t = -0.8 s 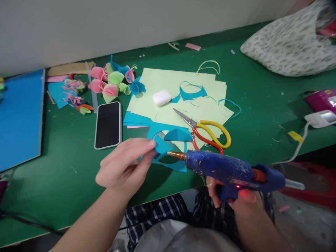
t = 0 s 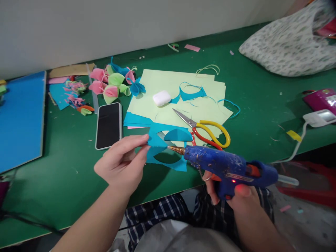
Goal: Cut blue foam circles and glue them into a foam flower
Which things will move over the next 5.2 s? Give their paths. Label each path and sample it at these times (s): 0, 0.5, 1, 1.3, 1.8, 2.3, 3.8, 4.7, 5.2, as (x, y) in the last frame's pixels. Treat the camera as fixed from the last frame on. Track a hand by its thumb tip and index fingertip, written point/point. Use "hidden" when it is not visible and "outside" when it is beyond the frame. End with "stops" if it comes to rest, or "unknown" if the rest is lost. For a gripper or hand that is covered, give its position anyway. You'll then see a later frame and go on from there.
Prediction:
blue hot glue gun: (228, 167) (239, 159) (245, 121) stops
folded blue foam circle: (157, 142) (137, 134) (129, 120) (141, 130) (145, 131) (145, 138) (142, 136) (143, 140) (142, 141)
folded blue foam circle: (178, 135) (178, 135) (178, 135) (178, 135) (164, 121) (160, 122) (157, 122) (156, 124) (154, 125)
left hand: (148, 145)/(142, 136) (140, 131)/(128, 124) (128, 119)/(119, 110) (139, 128)/(132, 119) (136, 138)/(136, 134) (137, 144)/(136, 141) (137, 142)/(135, 140) (139, 141)/(140, 137) (139, 141)/(141, 137)
right hand: (252, 192)/(208, 181) (245, 174)/(219, 167) (248, 122)/(257, 115) (180, 136)/(184, 134) (169, 126)/(170, 131) (166, 130)/(164, 135) (159, 137)/(153, 138) stops

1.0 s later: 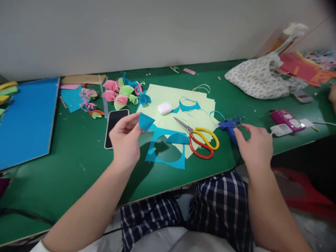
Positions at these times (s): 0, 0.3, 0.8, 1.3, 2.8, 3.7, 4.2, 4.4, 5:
folded blue foam circle: (146, 122) (153, 131) (157, 131) (157, 136) (155, 134) (156, 137) stops
folded blue foam circle: (178, 139) (178, 139) (169, 125) (167, 125) (166, 125) (163, 127) stops
left hand: (145, 121)/(139, 114) (151, 129)/(147, 122) (149, 136)/(152, 132) (149, 141)/(153, 137) (150, 139)/(153, 135) (152, 138)/(155, 134) stops
right hand: (231, 129)/(238, 125) (181, 138)/(183, 137) (175, 128)/(174, 133) (174, 130)/(172, 134) (169, 135)/(165, 135) (167, 135)/(164, 136) stops

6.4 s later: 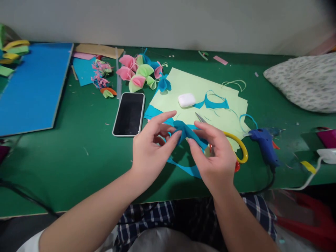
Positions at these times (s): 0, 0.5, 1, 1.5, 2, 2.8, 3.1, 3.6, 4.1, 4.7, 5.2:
folded blue foam circle: (180, 131) (182, 134) (182, 134) (185, 139) (185, 139) (184, 139) (184, 139) (186, 138) (186, 137) (184, 138) (182, 139)
folded blue foam circle: (192, 134) (190, 130) (188, 129) (185, 128) (184, 127) (184, 127) (184, 127) (186, 129) (190, 127) (186, 133) (186, 134)
left hand: (177, 133)/(175, 114) (178, 134)/(182, 119) (178, 136)/(187, 132) (180, 137)/(186, 131) (180, 136)/(183, 133) (179, 136)/(180, 135) (178, 136)/(181, 135) (181, 137)/(184, 133) (176, 137)/(179, 125) (176, 134)/(180, 136) (177, 138)/(181, 128)
right hand: (192, 142)/(195, 125) (191, 140)/(190, 126) (192, 139)/(185, 129) (192, 139)/(185, 131) (192, 139)/(186, 130) (190, 139)/(185, 133) (189, 140)/(185, 133) (192, 139)/(186, 132) (200, 137)/(193, 128) (195, 144)/(191, 128) (191, 145)/(191, 128)

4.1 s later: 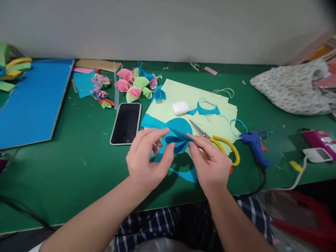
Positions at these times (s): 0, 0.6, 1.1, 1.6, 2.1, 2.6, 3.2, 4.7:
folded blue foam circle: (178, 144) (176, 145) (175, 146) (181, 144) (186, 143) (185, 143) (191, 155) (191, 143)
folded blue foam circle: (181, 134) (178, 140) (179, 141) (186, 139) (195, 133) (197, 134) (200, 136) (201, 133)
left hand: (169, 144)/(170, 134) (170, 142)/(173, 143) (171, 145)/(173, 135) (176, 148)/(178, 135) (186, 154)/(183, 147) (175, 146)/(179, 144) (181, 158)/(189, 147) (180, 148)/(178, 138)
right hand: (191, 143)/(184, 135) (187, 149)/(182, 136) (183, 151)/(182, 136) (188, 147)/(184, 133) (192, 142)/(196, 129) (191, 143)/(197, 130) (194, 150)/(210, 131) (195, 139)/(207, 126)

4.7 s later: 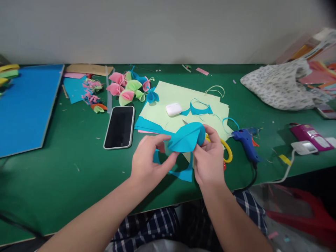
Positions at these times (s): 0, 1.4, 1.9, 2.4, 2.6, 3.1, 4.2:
folded blue foam circle: (182, 143) (169, 143) (169, 143) (169, 142) (167, 142) (167, 147) (166, 149)
folded blue foam circle: (192, 133) (181, 141) (179, 140) (180, 139) (179, 139) (173, 136) (172, 134)
left hand: (172, 149)/(170, 139) (170, 140)/(168, 147) (169, 139)/(166, 148) (171, 140)/(170, 145) (171, 140)/(169, 145) (173, 147)/(168, 143) (170, 145)/(166, 140)
right hand: (186, 139)/(198, 126) (175, 140)/(172, 139) (174, 140)/(172, 140) (175, 140)/(173, 142) (172, 143)/(171, 143) (170, 150)/(168, 142) (171, 151)/(170, 144)

